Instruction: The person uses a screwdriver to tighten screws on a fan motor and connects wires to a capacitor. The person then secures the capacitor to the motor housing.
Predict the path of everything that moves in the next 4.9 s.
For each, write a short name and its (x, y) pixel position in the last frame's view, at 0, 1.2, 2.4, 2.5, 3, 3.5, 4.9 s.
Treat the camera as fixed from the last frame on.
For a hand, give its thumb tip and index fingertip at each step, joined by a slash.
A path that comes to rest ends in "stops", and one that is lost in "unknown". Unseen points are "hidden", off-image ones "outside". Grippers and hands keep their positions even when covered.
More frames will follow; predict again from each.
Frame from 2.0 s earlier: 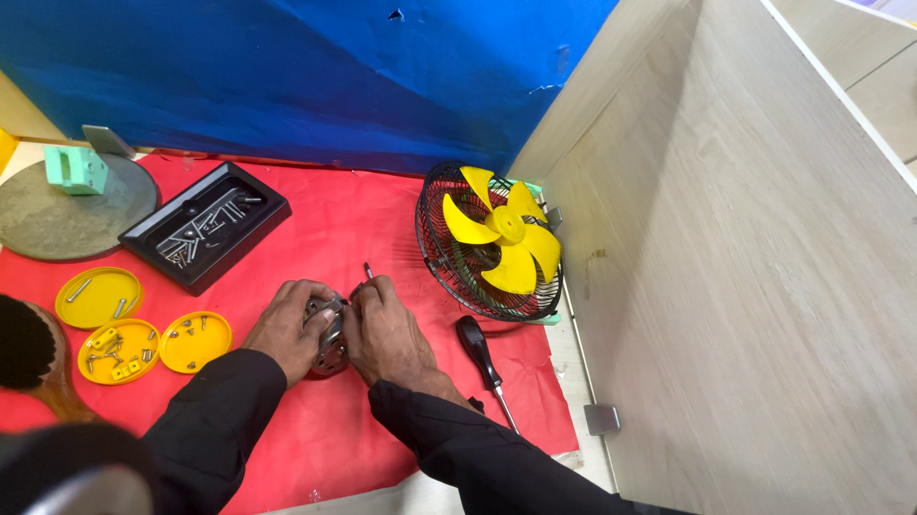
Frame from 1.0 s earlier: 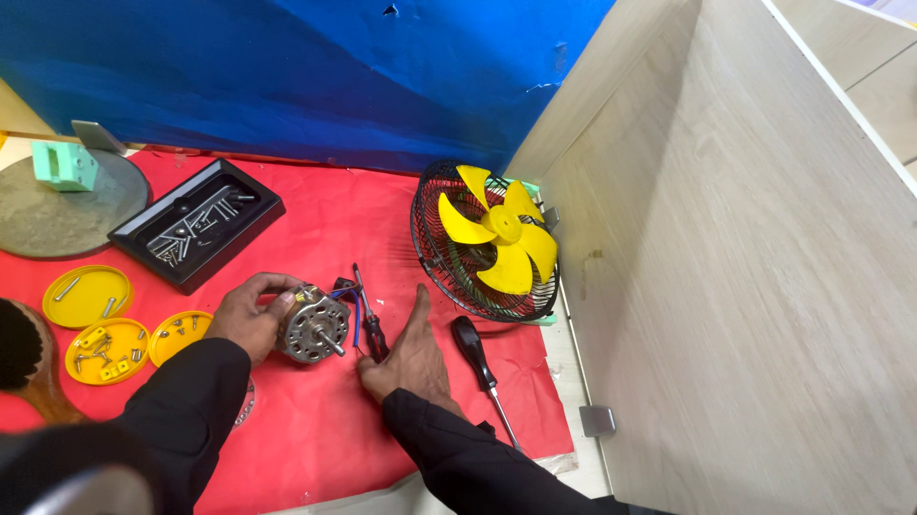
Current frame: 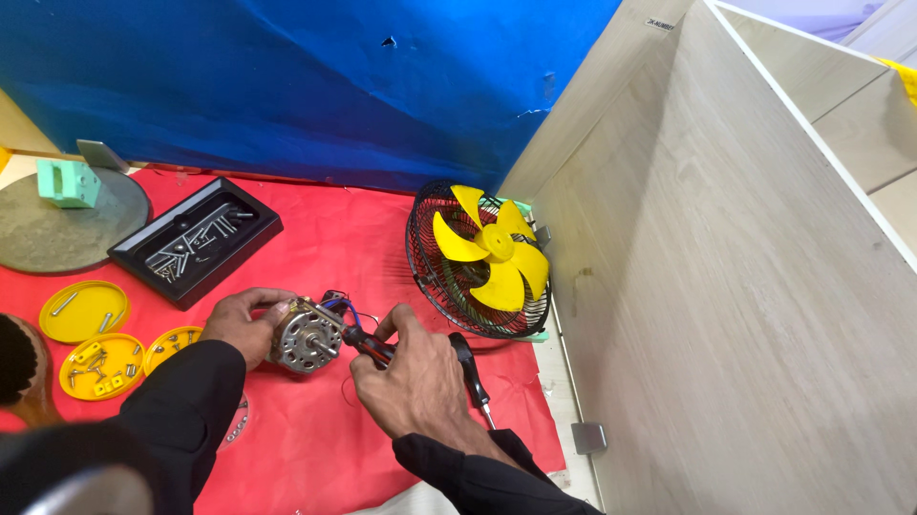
screwdriver with black and red handle: (352, 336) (372, 342) (380, 351) stops
left hand: (283, 306)/(291, 300) (291, 307)/(300, 300) (303, 312)/(304, 301) stops
right hand: (369, 357)/(384, 339) (378, 361)/(394, 357) (384, 362)/(410, 393) (381, 368)/(405, 376) (394, 346)/(402, 375) (381, 357)/(402, 383) (380, 365)/(413, 360)

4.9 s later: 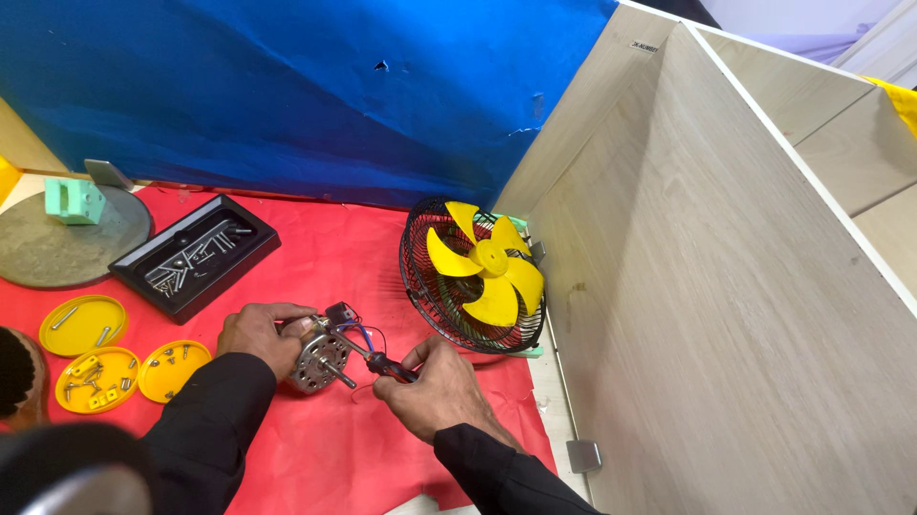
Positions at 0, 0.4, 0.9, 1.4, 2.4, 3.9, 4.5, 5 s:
right hand: (380, 380)/(413, 375) (377, 378)/(407, 389) (384, 370)/(402, 401) (379, 370)/(399, 397) (380, 372)/(407, 401) (376, 363)/(407, 397) (365, 383)/(407, 365) (374, 383)/(398, 379)

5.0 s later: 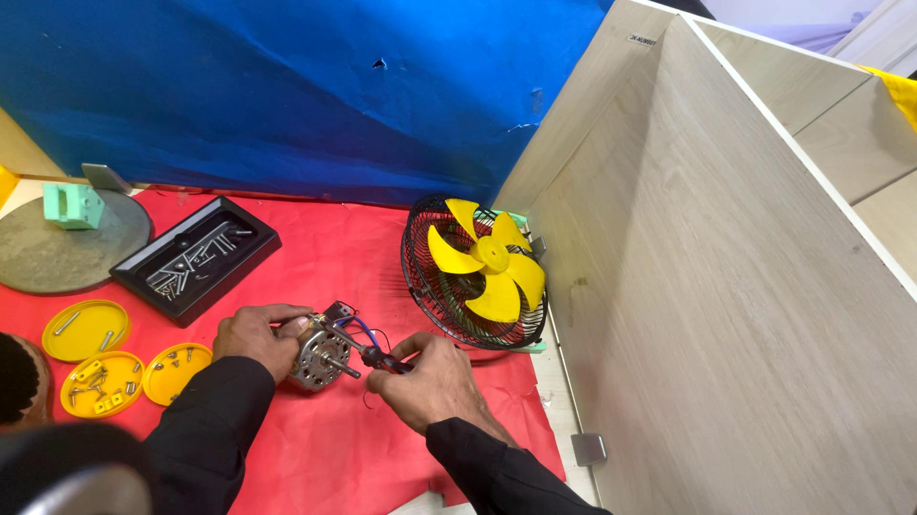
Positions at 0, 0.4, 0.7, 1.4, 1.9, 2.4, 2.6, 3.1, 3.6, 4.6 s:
right hand: (376, 380)/(400, 376) (374, 367)/(397, 378) (384, 361)/(403, 385) (371, 373)/(403, 382) (375, 392)/(406, 381) (373, 376)/(408, 361) (377, 361)/(403, 390) (377, 362)/(401, 390) (382, 353)/(405, 382) (372, 355)/(394, 379)

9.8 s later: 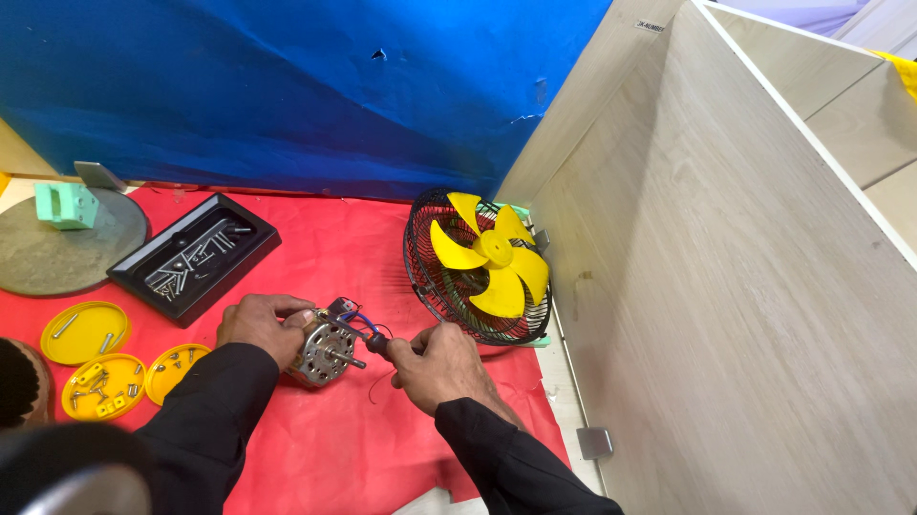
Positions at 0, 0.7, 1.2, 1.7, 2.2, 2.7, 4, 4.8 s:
right hand: (389, 348)/(403, 376) (381, 362)/(413, 353) (383, 355)/(411, 357) (386, 353)/(410, 358) (385, 346)/(411, 364) (385, 340)/(407, 365) (373, 356)/(405, 352) (373, 346)/(399, 378)

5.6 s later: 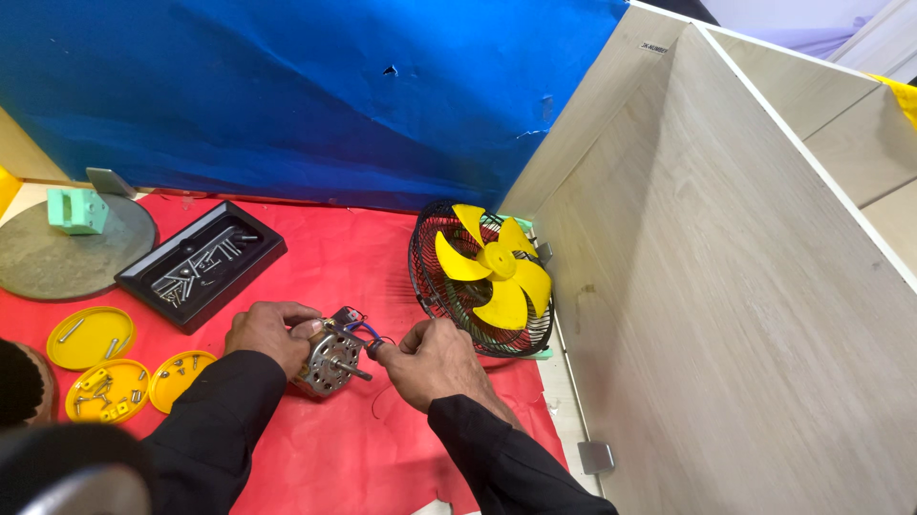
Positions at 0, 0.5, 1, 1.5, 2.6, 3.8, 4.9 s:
metal fan motor with attached capacitor: (328, 359) (330, 361) (329, 361) (327, 360) (322, 349) (310, 333) (311, 333)
screwdriver with black and red handle: (374, 348) (375, 349) (376, 351) (376, 350) (367, 337) (367, 315) (367, 314)
left hand: (316, 327)/(316, 319) (318, 326)/(318, 318) (319, 329)/(319, 321) (315, 327)/(315, 318) (302, 315)/(304, 308) (321, 312)/(299, 292) (321, 313)/(301, 293)
right hand: (374, 351)/(408, 365) (378, 354)/(411, 381) (380, 349)/(398, 378) (384, 359)/(409, 369) (373, 344)/(395, 352) (377, 328)/(392, 323) (375, 315)/(398, 324)

